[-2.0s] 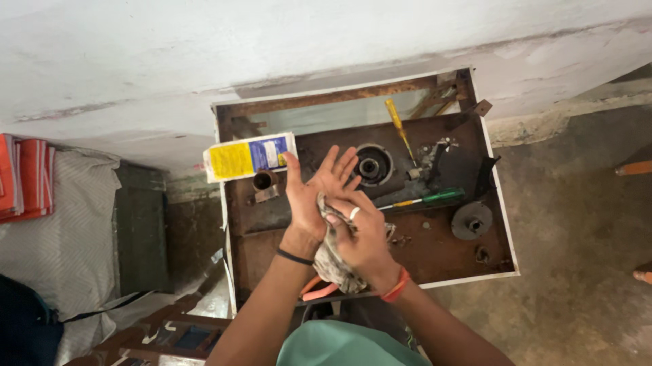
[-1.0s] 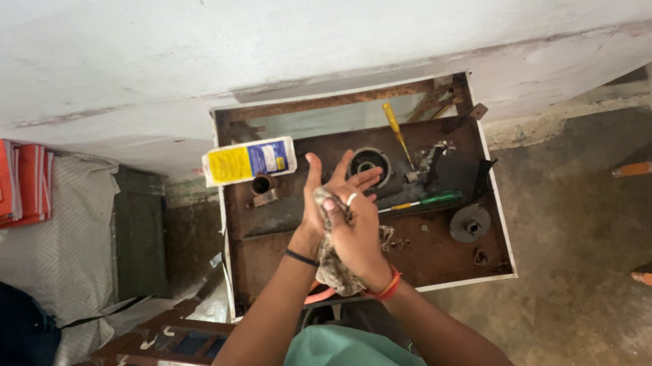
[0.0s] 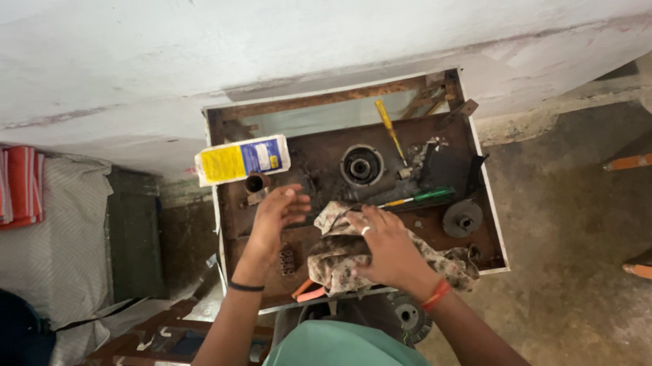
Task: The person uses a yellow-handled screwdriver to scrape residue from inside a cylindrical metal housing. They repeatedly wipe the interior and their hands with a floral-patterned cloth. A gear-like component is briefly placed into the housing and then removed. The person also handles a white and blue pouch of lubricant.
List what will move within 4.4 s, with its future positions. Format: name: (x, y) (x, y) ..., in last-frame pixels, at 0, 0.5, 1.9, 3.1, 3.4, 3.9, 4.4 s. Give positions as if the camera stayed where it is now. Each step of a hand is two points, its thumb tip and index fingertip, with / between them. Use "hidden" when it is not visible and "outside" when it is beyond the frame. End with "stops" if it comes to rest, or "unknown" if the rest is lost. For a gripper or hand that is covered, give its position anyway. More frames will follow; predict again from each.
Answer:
floral cloth rag: (351, 256) (364, 251) (349, 204) (328, 244) (345, 225) (350, 202) (350, 195)
left hand: (291, 193)/(301, 189) (338, 234)/(333, 224) (280, 174)/(352, 181) (313, 178)/(343, 172) (333, 198)/(346, 194) (325, 191)/(330, 188) (323, 202)/(330, 190)
right hand: (358, 269)/(361, 218) (373, 214)/(378, 202) (359, 194)/(367, 180) (327, 227)/(327, 219) (328, 207)/(329, 201) (317, 210)/(321, 200) (319, 213)/(323, 206)

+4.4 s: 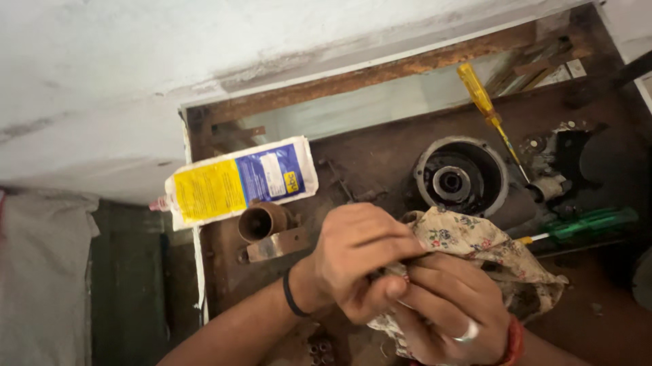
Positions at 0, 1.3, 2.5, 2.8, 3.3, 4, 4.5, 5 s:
floral cloth rag: (469, 259) (442, 255) (445, 275) (423, 271) (421, 266) (430, 274) (434, 274) (427, 271)
left hand: (408, 278)/(418, 246) (395, 269)/(405, 241) (374, 288)/(408, 250) (367, 286)/(408, 240) (358, 273)/(393, 226) (362, 277)/(394, 232) (371, 284)/(402, 240) (375, 289)/(404, 244)
right hand: (391, 292)/(403, 280) (384, 282)/(387, 262) (371, 284)/(370, 265) (379, 274)/(389, 254) (364, 289)/(371, 263) (361, 291)/(360, 276) (369, 286)/(364, 270) (379, 280)/(383, 255)

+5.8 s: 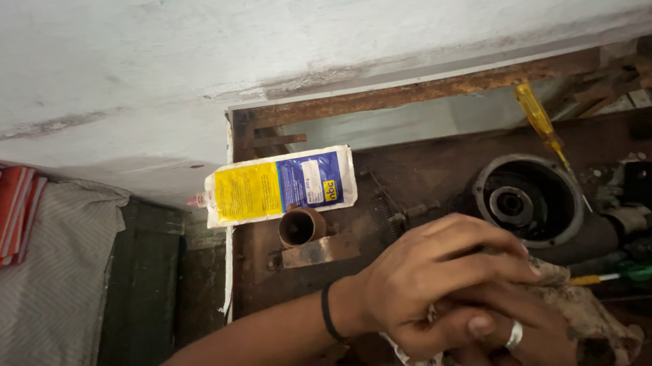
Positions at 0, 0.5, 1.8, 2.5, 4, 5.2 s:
floral cloth rag: (560, 305) (514, 288) (428, 355) (468, 360) (481, 360) (493, 350)
yellow-handled screwdriver: (547, 135) (547, 135) (547, 135) (563, 136) outside outside
left hand: (482, 313)/(519, 279) (468, 289)/(507, 252) (475, 330)/(471, 337) (468, 299)/(481, 298) (494, 280)/(500, 257) (468, 226)/(463, 204)
right hand: (459, 315)/(447, 283) (444, 317)/(436, 293) outside (607, 186)/(596, 187) outside (584, 198)/(608, 204)

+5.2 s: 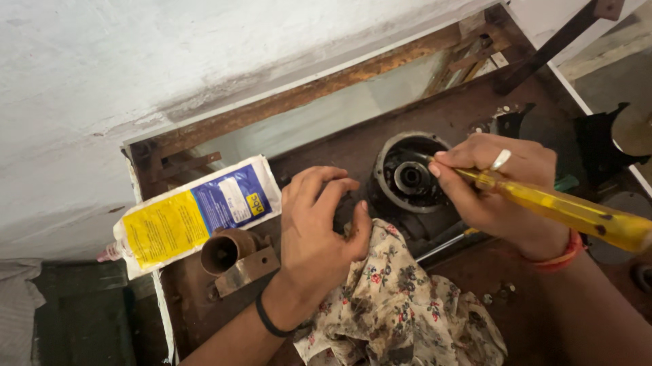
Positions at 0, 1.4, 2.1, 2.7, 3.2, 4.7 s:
yellow-handled screwdriver: (530, 197) (536, 185) (531, 185) (545, 161) (544, 142) (540, 159)
left hand: (362, 209)/(352, 191) (364, 210)/(357, 190) (365, 211)/(358, 191) (363, 210)/(356, 191) (362, 210)/(355, 191) (406, 244)/(389, 238)
right hand: (437, 162)/(453, 163) (448, 162)/(456, 160) (439, 162)/(451, 161) (455, 160)/(461, 154) (448, 153)/(450, 149) (458, 193)/(458, 200)

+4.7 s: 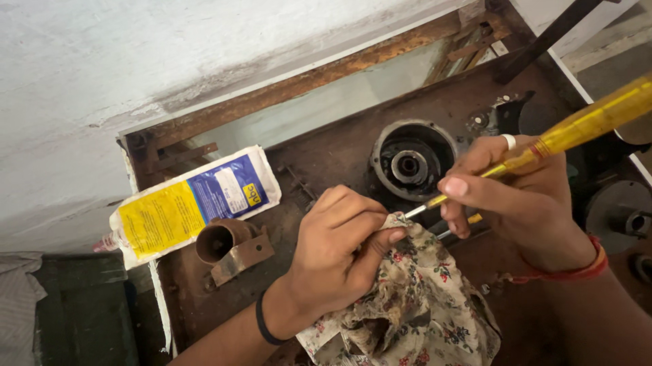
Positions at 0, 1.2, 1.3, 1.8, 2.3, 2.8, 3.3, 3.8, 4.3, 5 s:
floral cloth rag: (407, 305) (372, 314) (370, 308) (366, 309) (355, 314) (367, 310) (355, 316) (357, 315) (350, 315) (366, 297)
yellow-handled screwdriver: (545, 147) (433, 282) (438, 272) (410, 283) (412, 297) (437, 282) (426, 292) (424, 297) (421, 313) (388, 338)
left hand: (405, 235)/(388, 229) (379, 234)/(318, 171) (387, 224)/(313, 172) (361, 220)/(333, 175) (375, 205)/(332, 170) (376, 203)/(325, 169) (362, 196)/(319, 155) (375, 199)/(333, 160) (366, 192)/(316, 154) (343, 189)/(342, 158)
right hand: (459, 182)/(459, 190) (371, 270)/(387, 246) (387, 254)/(402, 240) (386, 257)/(403, 257) (385, 270)/(387, 262) (447, 243)/(429, 259) (390, 293)/(410, 289) (397, 278)/(414, 287) (392, 309)/(405, 305) outside

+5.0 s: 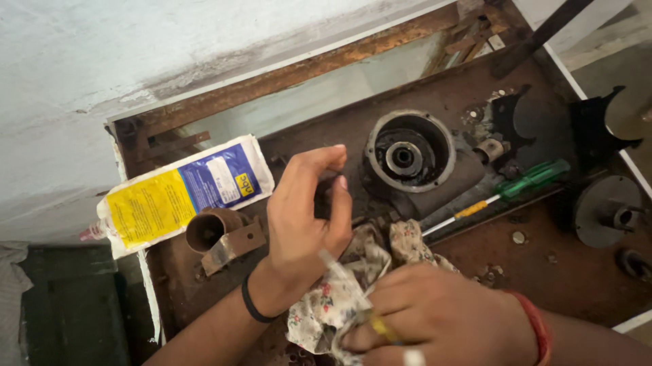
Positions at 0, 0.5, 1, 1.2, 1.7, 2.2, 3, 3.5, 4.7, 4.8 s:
floral cloth rag: (357, 285) (369, 292) (411, 311) (422, 301) (428, 308) (392, 317) stops
yellow-handled screwdriver: (377, 323) (430, 315) (432, 284) (408, 322) stops
grey metal cover disc with center hole: (607, 211) (607, 211) (607, 211) (607, 211) (607, 211) (602, 215) hidden (557, 287) (520, 306) (520, 306)
metal gear with shaft: (620, 218) (620, 218) (620, 218) (620, 218) (620, 218) (620, 218) (620, 218) (620, 218) (612, 206) (615, 187)
left hand: (337, 178)/(336, 147) (321, 189)/(347, 169) (417, 346)/(407, 261) (390, 353)/(399, 312) (405, 327)/(389, 304) (376, 266)/(372, 259) (427, 236)/(369, 123) (380, 179)/(363, 124) (384, 207)/(368, 146) (380, 202)/(360, 139)
right hand: outside/(373, 356) (430, 353)/(445, 339) (458, 304)/(477, 281) (468, 294)/(469, 272) (562, 204)/(620, 137) (547, 224)/(627, 181) (473, 189)/(480, 55) (511, 309)/(550, 239) (620, 205)/outside (624, 191)/outside

